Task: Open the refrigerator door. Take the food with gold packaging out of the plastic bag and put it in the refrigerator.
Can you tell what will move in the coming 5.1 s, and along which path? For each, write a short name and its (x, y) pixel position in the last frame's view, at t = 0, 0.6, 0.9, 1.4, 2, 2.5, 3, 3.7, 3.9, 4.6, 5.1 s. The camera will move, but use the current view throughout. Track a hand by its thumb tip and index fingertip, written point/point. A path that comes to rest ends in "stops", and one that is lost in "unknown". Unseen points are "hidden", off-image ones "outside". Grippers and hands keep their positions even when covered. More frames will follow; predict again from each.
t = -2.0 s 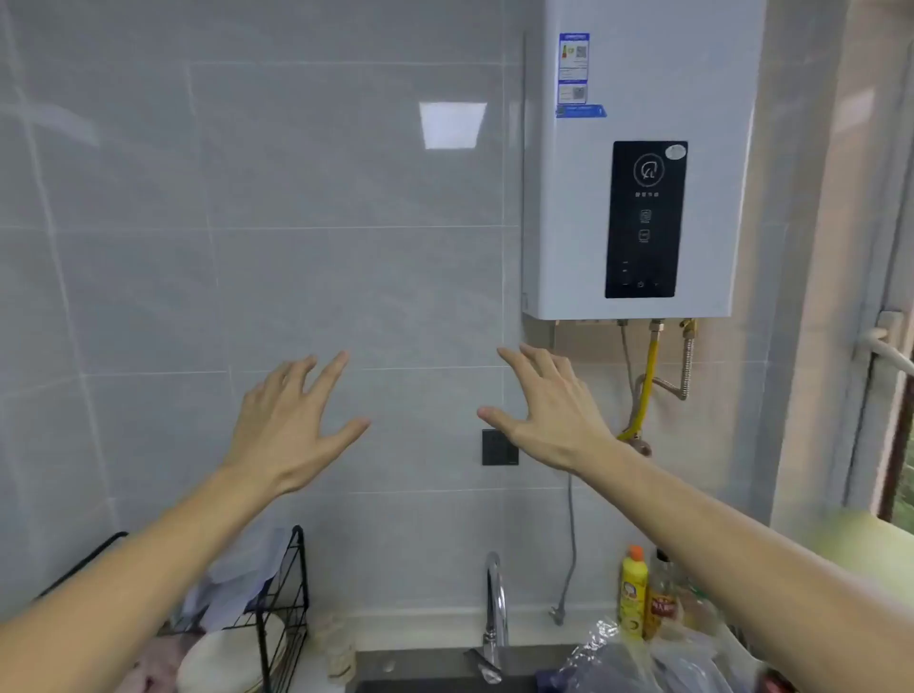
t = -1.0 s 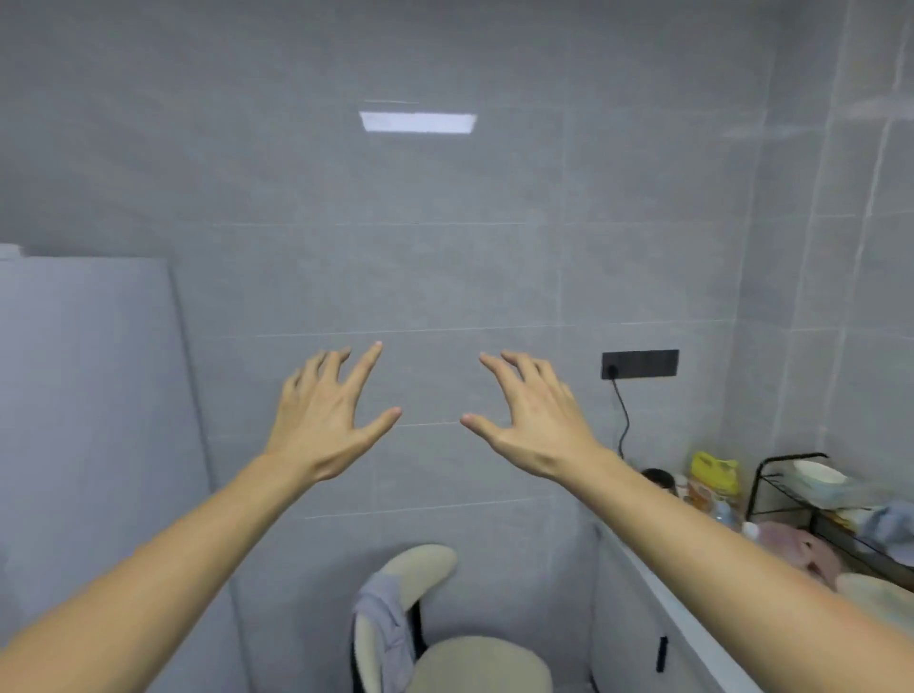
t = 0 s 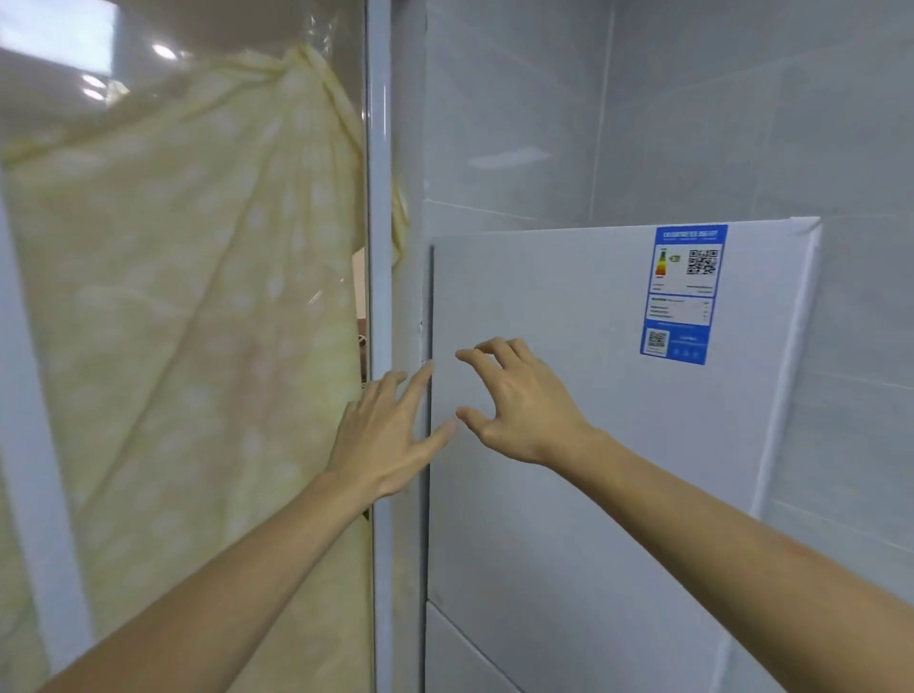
white refrigerator door: (600, 472) (563, 392) (563, 408) (524, 434) (388, 607) outside outside outside outside hidden hidden
left hand: (453, 419)/(427, 359) (457, 397)/(439, 387) (453, 395)/(434, 383) (398, 395)/(391, 413) (246, 692)/(262, 518) unknown
right hand: (460, 409)/(463, 352) (431, 345)/(433, 333) (429, 355)/(442, 343) (381, 367)/(394, 360) (201, 504)/(170, 440) unknown

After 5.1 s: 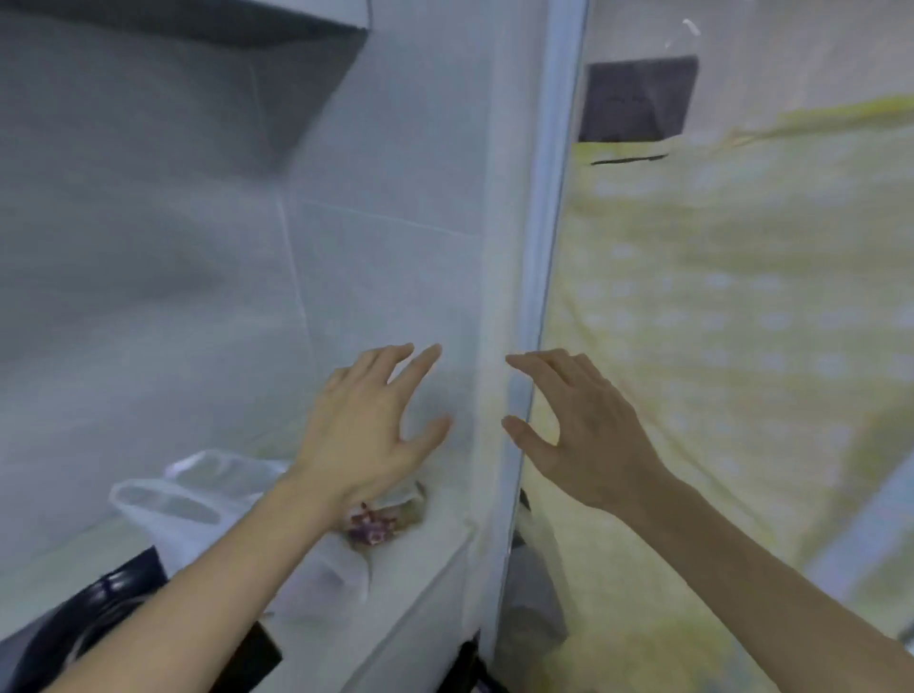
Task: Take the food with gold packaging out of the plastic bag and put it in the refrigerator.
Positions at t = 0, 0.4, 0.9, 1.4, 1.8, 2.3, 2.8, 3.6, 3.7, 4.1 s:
white plastic bag with green print: (243, 543) (243, 543) (243, 543) (243, 517) (238, 498) (261, 488) (283, 507) (298, 535) (302, 538) (310, 545)
left hand: (448, 412)/(433, 348) (183, 484)/(173, 429) (158, 510)/(114, 479) (130, 468)/(100, 471) (179, 432)/(176, 418) (182, 417)/(184, 403) (186, 478)/(196, 469) (253, 525)/(266, 510) (244, 545)/(256, 529) (214, 615)/(253, 554)
right hand: (509, 412)/(513, 357) (248, 463)/(248, 412) (220, 475)/(200, 445) (186, 445)/(201, 449) (218, 395)/(240, 399) (290, 375)/(313, 383) (314, 405)/(335, 406) (346, 491)/(330, 507) (349, 499)/(343, 501) (361, 516)/(347, 495)

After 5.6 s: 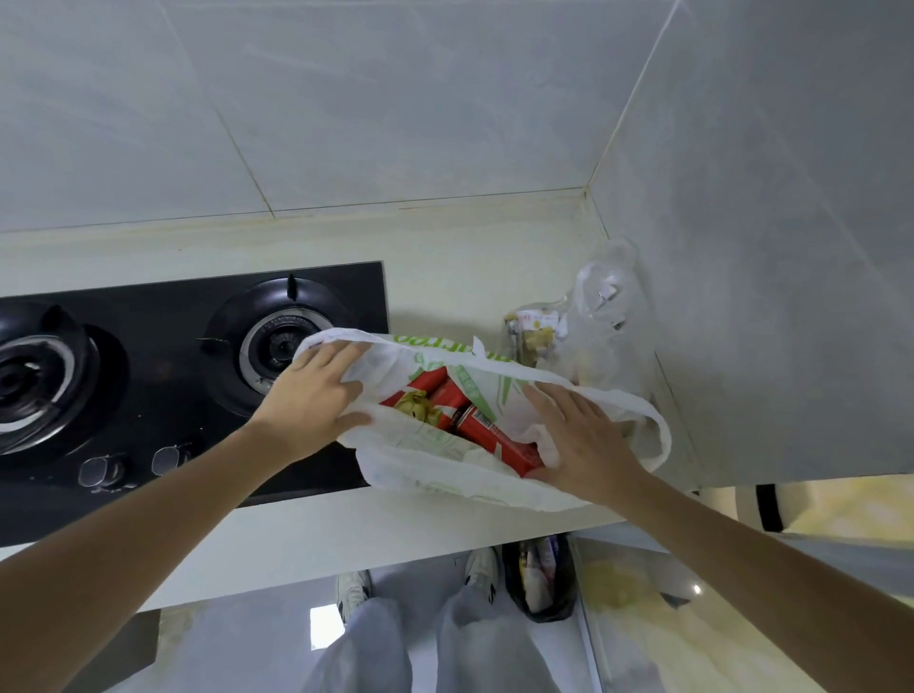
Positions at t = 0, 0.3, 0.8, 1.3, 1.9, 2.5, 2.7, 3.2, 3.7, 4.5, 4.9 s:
gold foil food packet: (414, 409) (414, 409) (414, 409) (418, 405) (421, 402) (420, 367) (437, 325) outside hidden hidden hidden
gold foil food packet: hidden (458, 456) (458, 456) (440, 464) (454, 462) (479, 394) (509, 365) outside hidden hidden hidden
left hand: (370, 419)/(342, 407) (377, 486)/(384, 396) (379, 482)/(386, 386) (432, 438)/(438, 394) (400, 448)/(428, 413) (417, 360)/(430, 350) (453, 326)/(460, 318) unknown
right hand: (519, 476)/(529, 388) (544, 479)/(533, 390) (556, 465)/(527, 387) (469, 488)/(437, 457) (476, 472)/(459, 470) (509, 375)/(508, 382) (553, 347)/(546, 368) unknown

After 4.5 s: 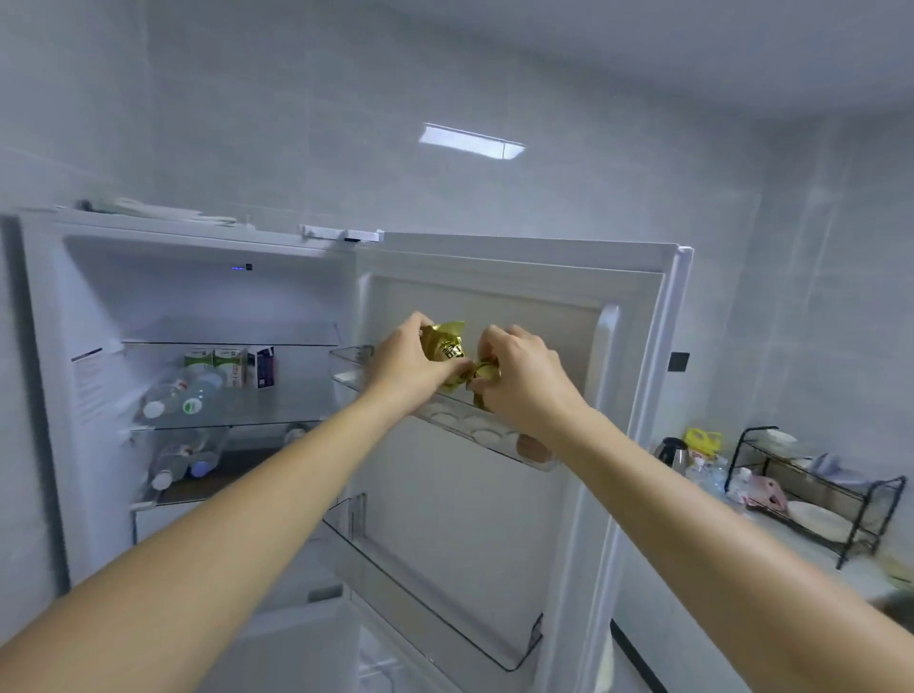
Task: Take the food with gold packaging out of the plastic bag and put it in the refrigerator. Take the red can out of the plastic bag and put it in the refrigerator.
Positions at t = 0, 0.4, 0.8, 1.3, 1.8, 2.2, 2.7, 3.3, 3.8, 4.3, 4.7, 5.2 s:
gold foil food packet: (443, 344) (445, 398) (445, 398) hidden hidden hidden hidden hidden hidden hidden hidden hidden
gold foil food packet: (483, 377) (493, 417) (493, 417) hidden hidden hidden hidden hidden hidden hidden hidden hidden
left hand: (476, 359)/(438, 341) (448, 355)/(436, 340) (150, 419)/(133, 385) unknown
right hand: (481, 380)/(487, 359) (469, 348)/(475, 354) (196, 412)/(210, 376) unknown

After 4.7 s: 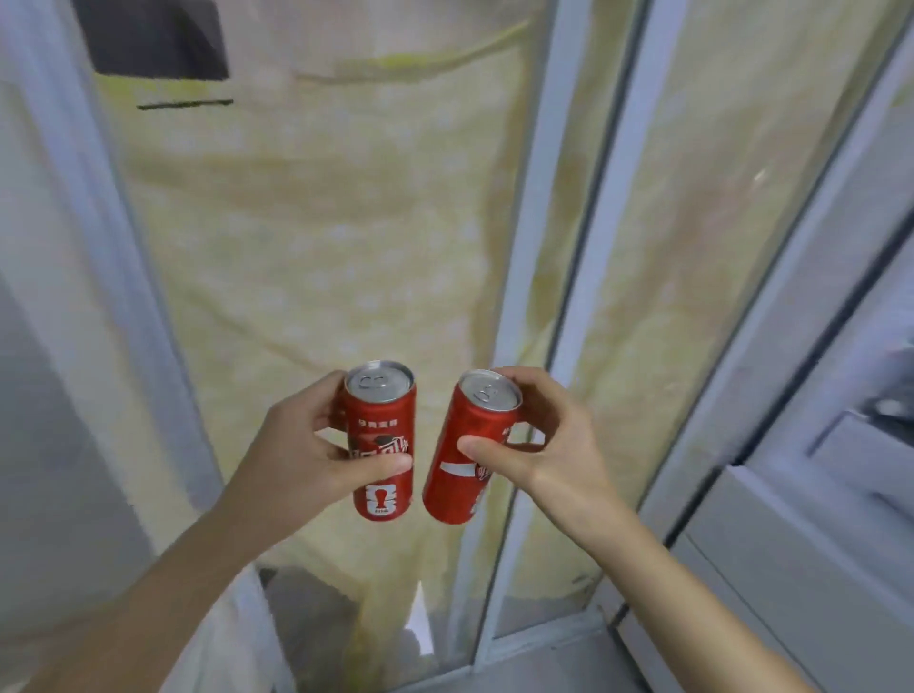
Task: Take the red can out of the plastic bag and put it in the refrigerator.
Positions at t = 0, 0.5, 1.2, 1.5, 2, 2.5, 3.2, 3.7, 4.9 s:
red cola can: (380, 440) (787, 348) outside outside outside outside outside stops
red cola can: (471, 447) (860, 366) outside outside outside outside outside stops
left hand: (408, 473)/(390, 392) (822, 359)/(794, 314) outside outside outside outside outside outside outside
right hand: (461, 446)/(489, 387) (863, 342)/(910, 315) outside outside outside outside outside outside outside

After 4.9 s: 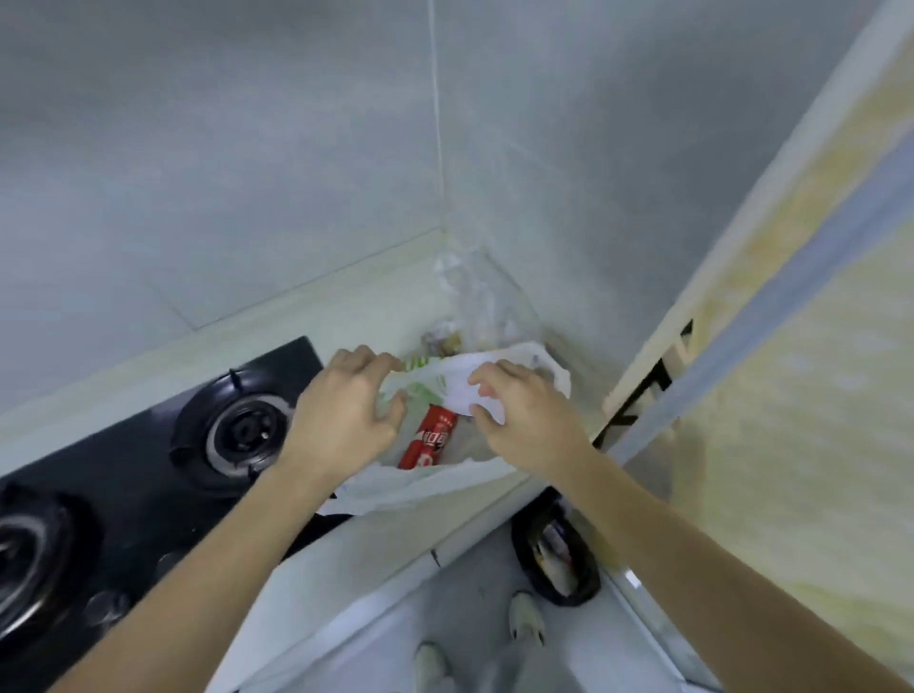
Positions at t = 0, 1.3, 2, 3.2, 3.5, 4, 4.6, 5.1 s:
red cola can: (427, 439) (416, 421) (413, 430) hidden hidden hidden hidden hidden
red cola can: (488, 389) (460, 410) (460, 412) hidden hidden hidden hidden hidden
left hand: (399, 394)/(397, 371) (426, 434)/(406, 400) (431, 443)/(409, 413) unknown
right hand: (478, 406)/(473, 386) (490, 439)/(489, 402) (457, 426)/(458, 399) unknown

